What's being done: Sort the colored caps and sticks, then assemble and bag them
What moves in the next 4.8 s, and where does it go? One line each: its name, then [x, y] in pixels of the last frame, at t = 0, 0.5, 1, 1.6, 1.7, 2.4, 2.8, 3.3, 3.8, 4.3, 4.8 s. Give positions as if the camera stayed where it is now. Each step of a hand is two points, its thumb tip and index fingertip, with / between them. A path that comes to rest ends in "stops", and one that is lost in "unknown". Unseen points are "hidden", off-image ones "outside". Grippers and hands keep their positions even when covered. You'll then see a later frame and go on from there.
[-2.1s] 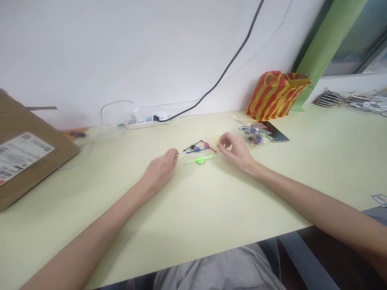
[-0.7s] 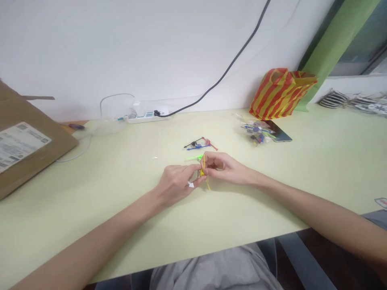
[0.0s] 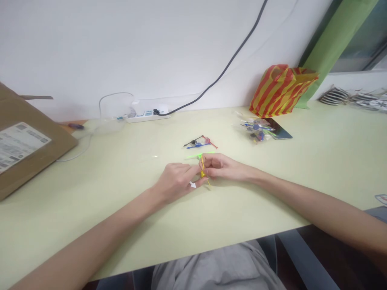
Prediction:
yellow cap: [202, 174] [204, 175] [189, 164] [197, 173] [198, 174] [197, 173] [196, 175] [195, 175] [199, 178] stops
yellow stick: [205, 172] [206, 171] [220, 160] [219, 171] [218, 174] [206, 170] [208, 170] [209, 171] [216, 177] stops
white cap: hidden hidden hidden hidden hidden hidden hidden hidden hidden [189, 163] [189, 173]
white stick: [193, 184] [193, 185] [177, 173] [193, 177] [194, 177] [191, 173] [190, 170] [190, 169] [189, 166] [188, 163] [189, 172]
left hand: [204, 177]/[198, 178] [203, 175]/[199, 179] [189, 165]/[183, 168] [200, 179]/[195, 175] [201, 181]/[196, 175] [199, 179]/[190, 176] [196, 181]/[188, 174] [194, 172]/[193, 172] [189, 168]/[188, 168] [193, 166]/[202, 150] [198, 173]/[204, 147]
right hand: [202, 174]/[203, 174] [202, 176]/[204, 173] [211, 160]/[211, 163] [218, 160]/[211, 163] [221, 167]/[219, 169] [211, 164]/[207, 166] [215, 162]/[206, 167] [212, 164]/[207, 170] [212, 168]/[197, 171] [204, 171]/[198, 172] [199, 174]/[197, 180]

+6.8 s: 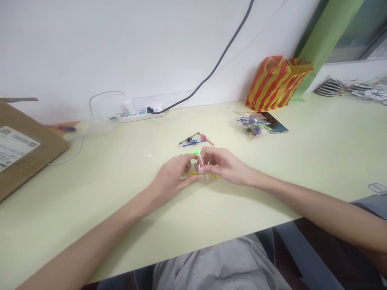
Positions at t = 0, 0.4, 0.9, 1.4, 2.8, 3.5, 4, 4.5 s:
white cap: [201, 169] [198, 168] [195, 172] hidden hidden [183, 164] [184, 169] [183, 172]
white stick: [203, 165] [201, 166] [200, 171] [204, 168] [206, 152] [202, 158] [196, 158] [203, 155]
left hand: [201, 176]/[198, 163] [196, 172]/[195, 170] [192, 174]/[194, 176] [182, 171]/[183, 176] unknown
right hand: [197, 173]/[205, 168] [198, 175]/[203, 167] [197, 174]/[202, 173] [200, 171]/[207, 171] [202, 152]/[208, 155] [205, 160]/[205, 163] [205, 161]/[205, 163] [207, 159]/[200, 155]

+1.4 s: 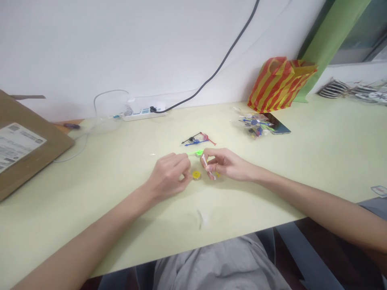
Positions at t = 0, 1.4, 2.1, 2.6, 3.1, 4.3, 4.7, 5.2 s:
yellow stick: [218, 176] [218, 176] [218, 176] [218, 176] [218, 176] hidden [224, 141] [225, 140]
white cap: hidden hidden [186, 163] [187, 167] [187, 170] hidden [199, 176] [199, 176]
white stick: [208, 167] [209, 151] [206, 157] [200, 156] [206, 154] hidden [214, 136] [215, 137]
right hand: [203, 169]/[210, 170] [205, 151]/[211, 154] [207, 159]/[208, 162] [208, 160]/[207, 162] [209, 158]/[203, 154] [225, 141]/[219, 139] [224, 137]/[219, 132] [221, 141]/[223, 142]

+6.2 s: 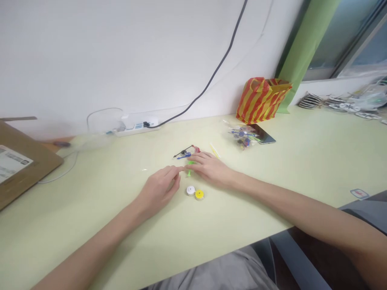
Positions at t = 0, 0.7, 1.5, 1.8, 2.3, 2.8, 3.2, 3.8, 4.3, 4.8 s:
yellow cap: [200, 194] [200, 194] [200, 194] [200, 194] [200, 194] [200, 194] [201, 186] [201, 182] stops
green cap: [190, 164] [181, 178] [186, 179] [189, 182] [176, 173] [178, 179] [181, 192] stops
green stick: [189, 170] [184, 174] [187, 177] [190, 178] [217, 146] [210, 151] stops
red cap: [197, 150] [197, 150] [197, 150] [197, 150] [197, 150] [197, 150] [197, 150] [198, 151] [200, 153] [197, 160]
red stick: [201, 152] [201, 152] [201, 152] [201, 152] [201, 152] [201, 152] [201, 152] [198, 152] [195, 152] [191, 164]
left hand: [179, 177]/[187, 172] [192, 183]/[192, 186] [188, 184]/[188, 184] [189, 188]/[185, 189] [177, 177]/[177, 174] [182, 182]/[179, 180] [189, 197]/[195, 187] [197, 198]/[197, 185] [198, 194]/[204, 186] [192, 183]/[194, 169]
right hand: [196, 169]/[186, 168] [183, 184]/[177, 179] [185, 189]/[192, 183] [188, 190]/[195, 183] [213, 146]/[212, 148] [204, 174]/[203, 176] [200, 193]/[200, 191] [202, 163]/[193, 158] [205, 158]/[197, 156] [198, 166]/[200, 168]

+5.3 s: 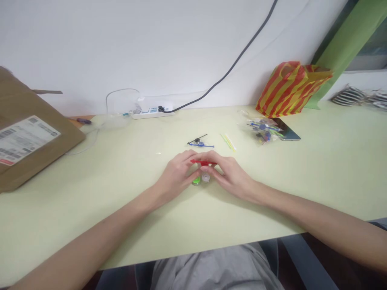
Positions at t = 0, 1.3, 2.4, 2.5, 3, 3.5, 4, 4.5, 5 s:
red cap: [204, 164] [202, 163] [190, 157] [187, 156] [181, 177] [188, 180] stops
red stick: [203, 163] [202, 161] [210, 140] stops
blue cap: [201, 144] [201, 144] [201, 144] [201, 144] [201, 144] [201, 142] [211, 142] [205, 160] [202, 162]
blue stick: [201, 146] [201, 146] [201, 146] [201, 146] [201, 146] [199, 142] [207, 146] [203, 165] [201, 166]
left hand: [203, 169]/[206, 164] [204, 170]/[201, 165] [191, 159]/[190, 158] [191, 159]/[188, 157] [187, 188]/[182, 179] [200, 185]/[199, 174] [192, 162]/[196, 162] [199, 166]/[201, 157] [198, 169]/[199, 166]
right hand: [204, 168]/[197, 165] [204, 168]/[203, 168] [226, 143]/[220, 143] [225, 146]/[218, 145] [214, 153]/[200, 149] [208, 155]/[199, 149] [213, 147]/[213, 149] [203, 164]/[208, 158] [204, 166]/[201, 160]

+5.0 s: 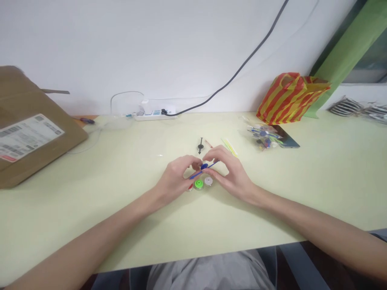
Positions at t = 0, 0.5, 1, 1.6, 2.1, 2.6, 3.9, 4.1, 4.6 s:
blue stick: [203, 169] [200, 174] [203, 167] [206, 161] [209, 164] [211, 170] [235, 139] stops
left hand: [200, 173]/[201, 169] [198, 169]/[200, 170] [196, 168]/[199, 167] [198, 166]/[198, 168] [198, 166]/[199, 162] [204, 175]/[204, 172] [198, 171]/[200, 168] [204, 181]/[201, 174] [207, 183]/[204, 172]
right hand: [206, 170]/[203, 164] [209, 169]/[205, 174] [208, 170]/[200, 169] [207, 166]/[203, 168] [207, 166]/[208, 168] [207, 174]/[209, 176] [205, 171]/[204, 167] [203, 179]/[205, 177] [206, 176]/[210, 179]

